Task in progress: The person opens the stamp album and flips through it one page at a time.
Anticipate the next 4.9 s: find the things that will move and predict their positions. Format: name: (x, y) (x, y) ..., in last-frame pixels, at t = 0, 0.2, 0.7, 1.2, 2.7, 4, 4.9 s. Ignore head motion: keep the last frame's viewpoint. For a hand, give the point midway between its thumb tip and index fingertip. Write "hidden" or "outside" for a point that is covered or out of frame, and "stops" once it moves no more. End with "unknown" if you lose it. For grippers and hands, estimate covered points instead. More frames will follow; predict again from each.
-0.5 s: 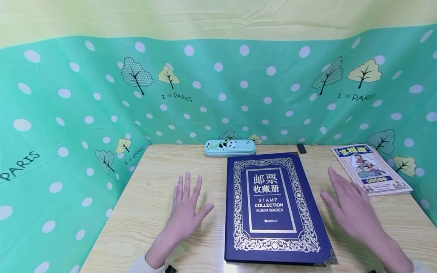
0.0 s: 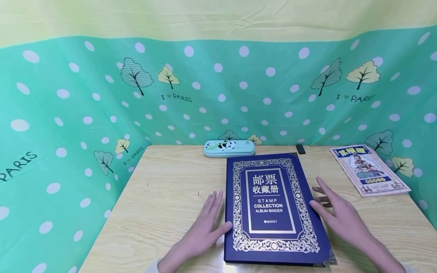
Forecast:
blue stamp album: (272, 207) (272, 207) (272, 206) (272, 205) (263, 202) (260, 205) (256, 209)
left hand: (223, 208) (227, 211) (230, 215) unknown
right hand: (314, 189) (312, 192) (309, 195) (312, 191) (295, 183) (285, 182) (282, 202)

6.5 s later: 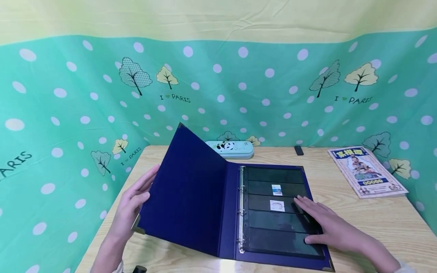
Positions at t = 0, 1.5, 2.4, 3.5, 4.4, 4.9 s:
left hand: (149, 180) (183, 211) (218, 225) (218, 225) unknown
right hand: (296, 220) (300, 219) (303, 189) (299, 184) (303, 181) (309, 195)

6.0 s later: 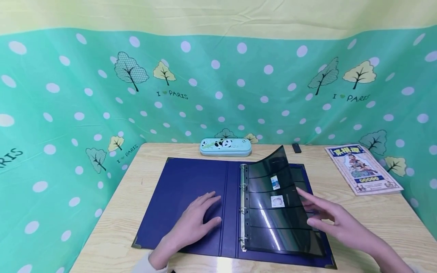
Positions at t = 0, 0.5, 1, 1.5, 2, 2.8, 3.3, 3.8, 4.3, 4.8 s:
left hand: (218, 210) (237, 209) (247, 199) (249, 198) (231, 196) (207, 189) (193, 189) (187, 192) (176, 195) (179, 198)
right hand: (302, 205) (288, 208) (283, 201) (278, 201) (294, 196) (295, 213) (294, 220) (293, 221) unknown

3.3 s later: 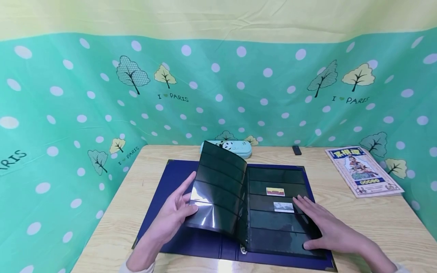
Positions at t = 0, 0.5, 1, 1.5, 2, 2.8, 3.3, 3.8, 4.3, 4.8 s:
left hand: (193, 190) (187, 193) (177, 196) (179, 199) (184, 204) (196, 213) stops

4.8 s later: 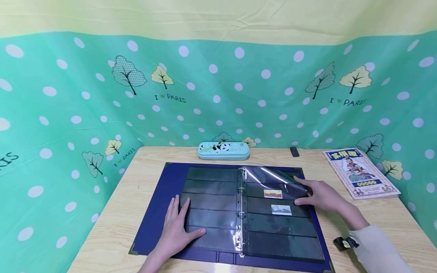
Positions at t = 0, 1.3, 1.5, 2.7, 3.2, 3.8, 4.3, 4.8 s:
left hand: (194, 215) (194, 215) (194, 214) (231, 221) (234, 213) (226, 211) (207, 200) (198, 194)
right hand: (292, 190) (308, 212) (310, 216) (277, 228) (271, 224) (273, 221) (291, 200) (292, 211)

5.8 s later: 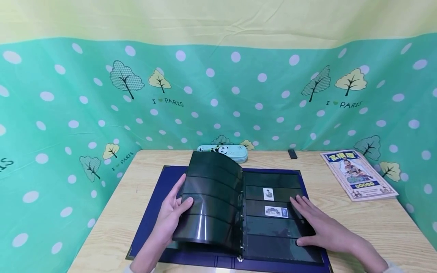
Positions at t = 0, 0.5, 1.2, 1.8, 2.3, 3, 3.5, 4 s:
left hand: (185, 187) (174, 193) (178, 201) (182, 206) (187, 213) stops
right hand: (291, 220) (291, 220) (290, 220) (290, 219) (289, 215) (293, 190) (291, 189) (289, 190)

